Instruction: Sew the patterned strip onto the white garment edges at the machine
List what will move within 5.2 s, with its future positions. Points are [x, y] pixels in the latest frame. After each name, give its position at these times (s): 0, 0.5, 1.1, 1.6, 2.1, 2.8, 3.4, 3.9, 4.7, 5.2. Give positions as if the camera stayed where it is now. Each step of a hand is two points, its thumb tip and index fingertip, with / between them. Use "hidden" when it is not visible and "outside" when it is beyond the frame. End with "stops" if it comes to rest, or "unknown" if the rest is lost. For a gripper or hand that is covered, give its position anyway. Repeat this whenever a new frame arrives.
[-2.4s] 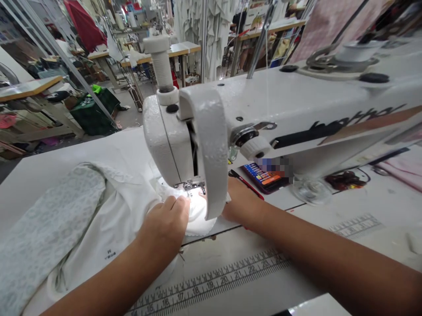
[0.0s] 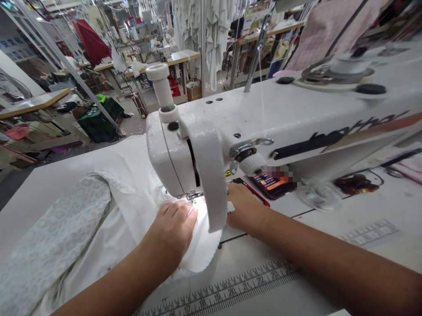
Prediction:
white garment with patterned sleeves and trim: [115, 224] [116, 220] [115, 225] [109, 244] [67, 284] [54, 275] [79, 254] [24, 301] hidden hidden
left hand: [188, 221]/[199, 210] [184, 219]/[196, 209] [186, 218]/[195, 210] [192, 264]/[193, 235] [128, 278]/[142, 263] [97, 256]/[113, 235] outside outside unknown

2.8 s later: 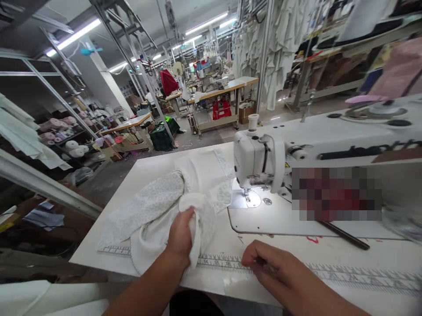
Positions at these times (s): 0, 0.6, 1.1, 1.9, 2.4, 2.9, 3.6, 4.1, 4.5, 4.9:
white garment with patterned sleeves and trim: [171, 206] [176, 205] [155, 215] [181, 261] outside [203, 298] [189, 271] [179, 253] [172, 245] [176, 245]
left hand: [193, 204]/[196, 200] [142, 177]/[142, 178] [123, 228]/[133, 216] [239, 296]/[231, 277] [240, 287]/[231, 283] [219, 287]/[185, 282] [178, 241]/[180, 249] [185, 245]/[193, 227] [179, 296]/[181, 294] outside
right hand: [252, 264]/[246, 268] [197, 248]/[188, 232] [169, 256]/[167, 253] outside/[247, 283] [271, 299]/[245, 310] [248, 268]/[238, 255] [231, 295]/[221, 315] outside [181, 304]/[175, 300] [183, 311]/[183, 305]

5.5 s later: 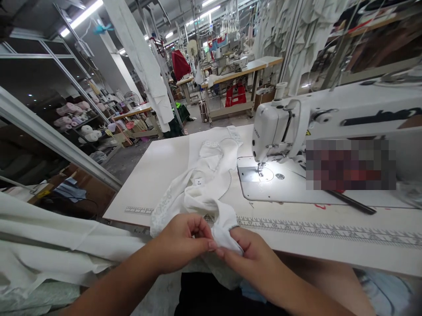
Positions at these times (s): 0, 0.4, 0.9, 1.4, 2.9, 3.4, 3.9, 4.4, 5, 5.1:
white garment with patterned sleeves and trim: [201, 195] [202, 192] [206, 187] [207, 187] [202, 176] [212, 167] stops
left hand: [217, 246]/[208, 242] [241, 222]/[243, 228] [239, 215]/[239, 219] [256, 222]/[252, 228] [254, 181]/[256, 172] [263, 179]/[266, 180] [258, 180]/[261, 185] [264, 184]/[265, 177] [265, 182]/[263, 172] [265, 182]/[263, 172]
right hand: [215, 246]/[231, 256] [238, 234]/[230, 237] [248, 227]/[244, 208] [264, 230]/[258, 227] [285, 187]/[271, 183] [279, 187]/[274, 190] [285, 187]/[272, 182] [286, 187]/[267, 184] [285, 184]/[269, 184] [287, 185]/[272, 188]

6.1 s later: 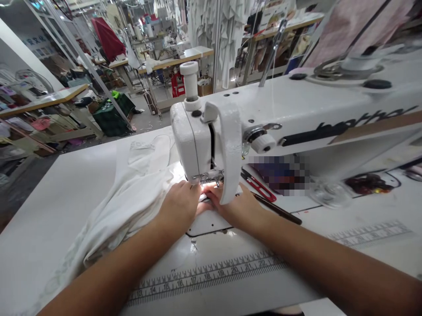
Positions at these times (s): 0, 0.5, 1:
left hand: [208, 199]/[198, 195] [197, 198]/[198, 203] [196, 211]/[207, 206]

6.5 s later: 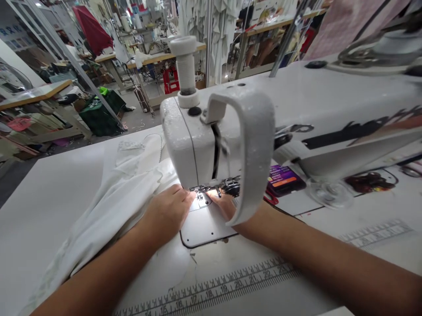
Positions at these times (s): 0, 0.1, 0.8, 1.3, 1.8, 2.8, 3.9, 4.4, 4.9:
white garment with patterned sleeves and trim: [119, 202] [121, 200] [118, 206] [119, 195] [128, 194] [127, 216] [122, 221] [124, 223] [125, 212]
left hand: [187, 201]/[195, 197] [187, 201]/[195, 196] [159, 220]/[174, 213] [168, 203]/[176, 206] [187, 204]/[196, 200] [191, 215]/[197, 221] [196, 199]/[186, 209] [193, 205]/[192, 209] [192, 212]/[199, 206]

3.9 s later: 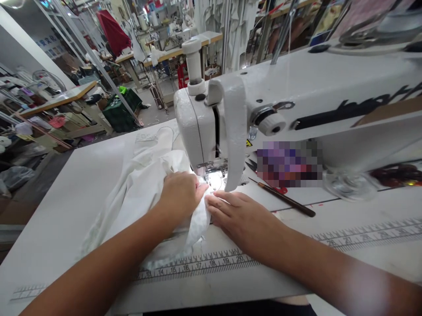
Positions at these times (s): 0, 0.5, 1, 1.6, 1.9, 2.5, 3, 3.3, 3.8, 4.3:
white garment with patterned sleeves and trim: [142, 197] [143, 199] [144, 191] [142, 204] [142, 202] [142, 201] [141, 220] [139, 231] [152, 256] [139, 264]
left hand: [205, 185]/[195, 193] [202, 189]/[201, 193] [200, 195]/[208, 191] [200, 199]/[207, 202] [202, 194]/[206, 201] [202, 195]/[205, 196] [191, 260]/[199, 259] [199, 274]/[192, 288] [199, 244]/[201, 228] [168, 258]/[171, 257]
right hand: [220, 221]/[207, 212] [216, 225]/[214, 215] [212, 226]/[208, 214] [219, 223]/[216, 217] [217, 219]/[214, 215] [216, 219]/[209, 210] [217, 219]/[216, 213] [220, 228]/[220, 225] outside unknown

